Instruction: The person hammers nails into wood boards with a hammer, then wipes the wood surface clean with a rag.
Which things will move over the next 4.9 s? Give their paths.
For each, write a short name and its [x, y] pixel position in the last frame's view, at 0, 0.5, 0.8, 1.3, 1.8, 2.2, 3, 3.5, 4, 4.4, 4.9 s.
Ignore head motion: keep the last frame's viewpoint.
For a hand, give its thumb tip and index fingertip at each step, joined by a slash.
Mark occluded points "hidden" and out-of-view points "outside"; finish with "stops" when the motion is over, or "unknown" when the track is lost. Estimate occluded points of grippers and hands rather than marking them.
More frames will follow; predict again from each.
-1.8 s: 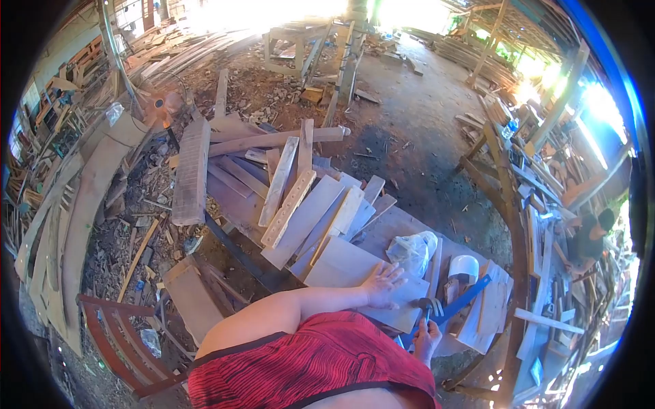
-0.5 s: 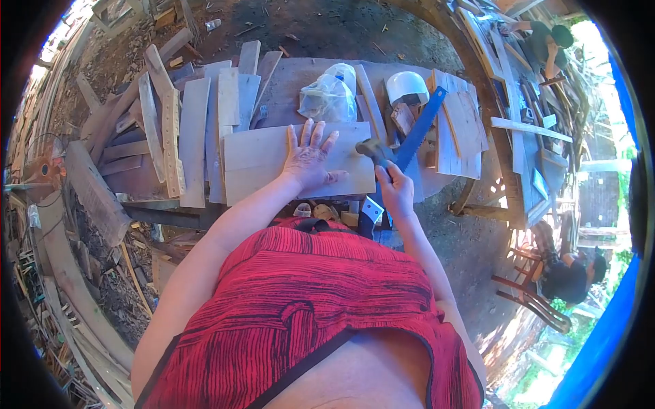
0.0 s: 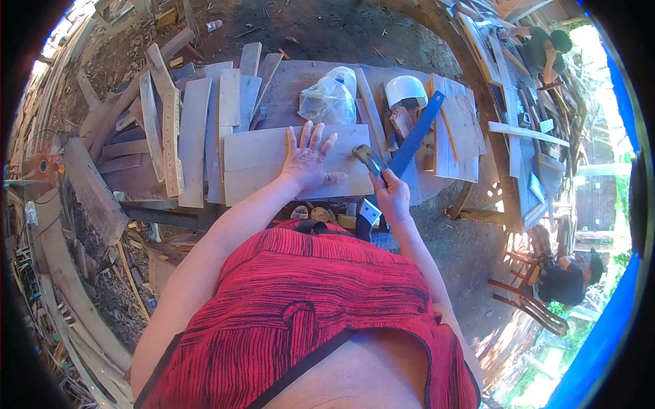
claw hammer with blue handle: [374, 167] [428, 193] [422, 198] stops
right hand: [377, 171]/[381, 169] [419, 201]/[423, 196] [413, 206]/[419, 200] [408, 201]/[415, 193] [428, 200]/[434, 194] unknown

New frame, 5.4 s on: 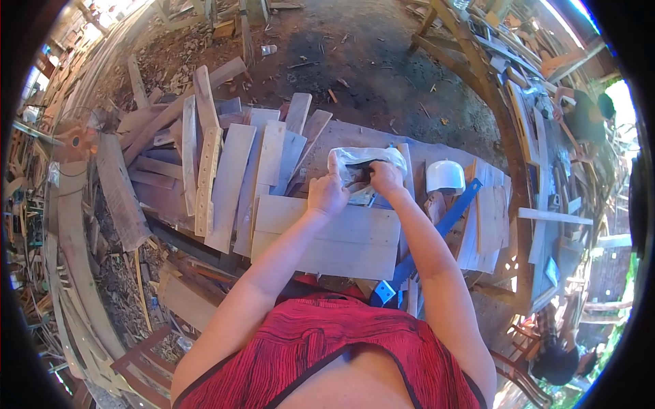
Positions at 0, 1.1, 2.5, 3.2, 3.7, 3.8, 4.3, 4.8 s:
small metal nail: hidden hidden [389, 221] [380, 251] hidden hidden hidden hidden
left hand: [344, 188]/[327, 151] [341, 190]/[330, 159] [375, 228]/[377, 213] [380, 259]/[380, 254] [357, 263]/[359, 241] [357, 277]/[364, 247] [362, 306]/[355, 287] [366, 273]/[371, 269]
right hand: [372, 173]/[371, 170] [368, 174]/[371, 171] [399, 217]/[398, 220] [395, 251]/[386, 249] [422, 270]/[419, 273] [409, 274]/[407, 278] [396, 283]/[396, 285] [387, 275]/[387, 278]

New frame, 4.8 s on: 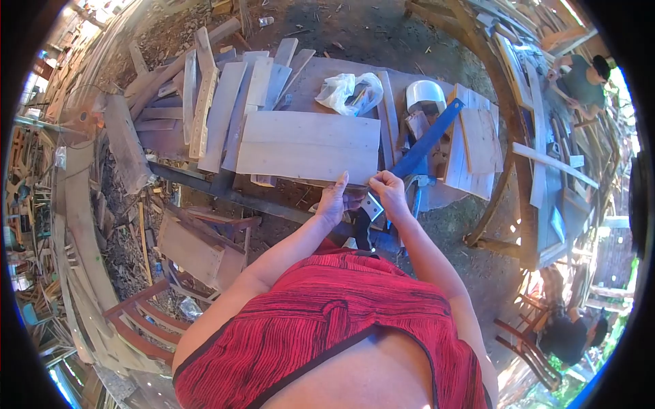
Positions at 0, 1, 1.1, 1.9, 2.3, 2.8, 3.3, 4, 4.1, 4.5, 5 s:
left hand: [345, 173]/[354, 177] [341, 167]/[356, 175] [341, 167]/[356, 175] [345, 169]/[356, 175] [345, 169]/[355, 175] [345, 169]/[355, 174] [345, 169]/[355, 176] [346, 169]/[354, 174] [346, 170]/[354, 174] [346, 170]/[354, 174] [335, 184]/[339, 189]
right hand: [369, 180]/[369, 183] [366, 172]/[364, 174] [366, 172]/[365, 174] [365, 175]/[364, 177] [369, 172]/[368, 174] [381, 168]/[381, 168] [365, 159]/[366, 160] [367, 156]/[367, 157] stops

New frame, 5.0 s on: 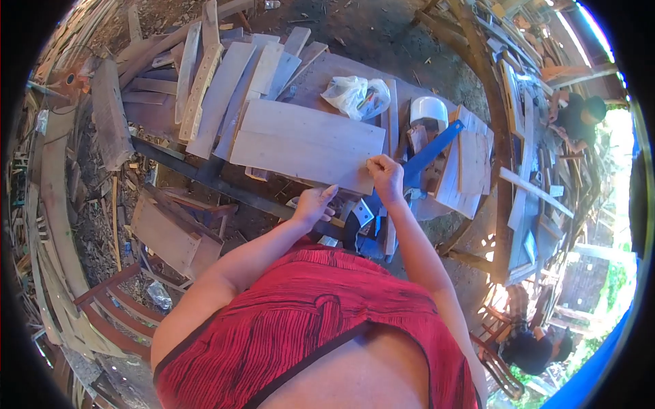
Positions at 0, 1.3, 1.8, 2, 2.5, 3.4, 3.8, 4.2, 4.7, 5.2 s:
claw hammer with blue handle: [411, 203] [411, 203] [411, 203] [417, 209] [448, 206] [403, 176] [401, 176] [400, 177] [407, 174] [395, 180]
left hand: [334, 188]/[335, 193] [366, 166]/[366, 164] [367, 166]/[365, 165] unknown
right hand: [369, 162]/[370, 163] [405, 174]/[408, 169] [401, 218]/[408, 220] [399, 219]/[407, 220] [433, 213]/[432, 211] [394, 188]/[396, 185] [392, 190]/[396, 185] [392, 190]/[395, 186] [398, 188]/[400, 182] [389, 192]/[394, 187]

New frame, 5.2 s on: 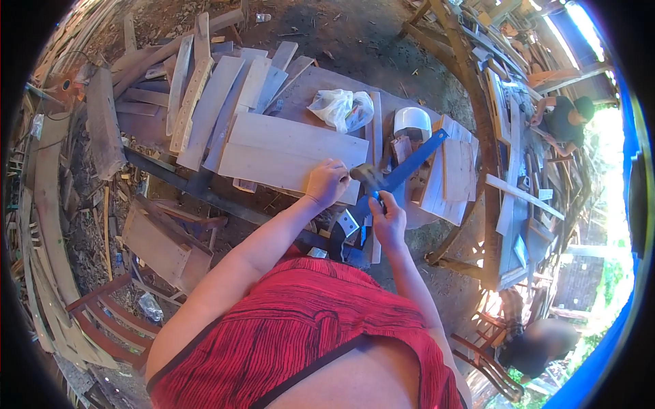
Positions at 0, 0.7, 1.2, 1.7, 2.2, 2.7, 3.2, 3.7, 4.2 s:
claw hammer with blue handle: [372, 187] [374, 200] [356, 188] [356, 179] [355, 171] [349, 170] [343, 175] [351, 171] [361, 177]
left hand: [348, 178]/[345, 178] [339, 182]/[340, 176] [337, 177]/[339, 169] stops
right hand: [372, 201]/[376, 196] [381, 206]/[383, 201] [372, 200]/[374, 196] [376, 198]/[377, 194] [377, 193]/[381, 188] [376, 194]/[379, 189] [373, 199]/[377, 191] [382, 192]/[382, 186] [379, 193]/[379, 188]

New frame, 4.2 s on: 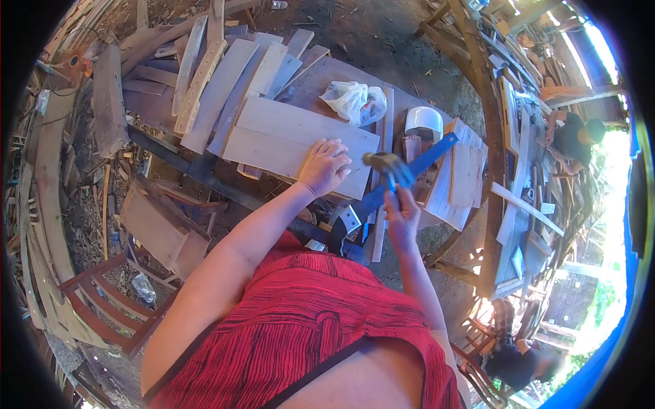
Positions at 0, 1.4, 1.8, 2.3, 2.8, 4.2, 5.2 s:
claw hammer with blue handle: [390, 178] [399, 166] [400, 170] [397, 173] [382, 176] [394, 170] [403, 171]
right hand: [388, 192]/[388, 187] [397, 181]/[392, 180] [396, 187]/[392, 183] [398, 184]/[393, 180] [381, 190]/[381, 189] [394, 184]/[389, 182] [396, 185]/[392, 179]

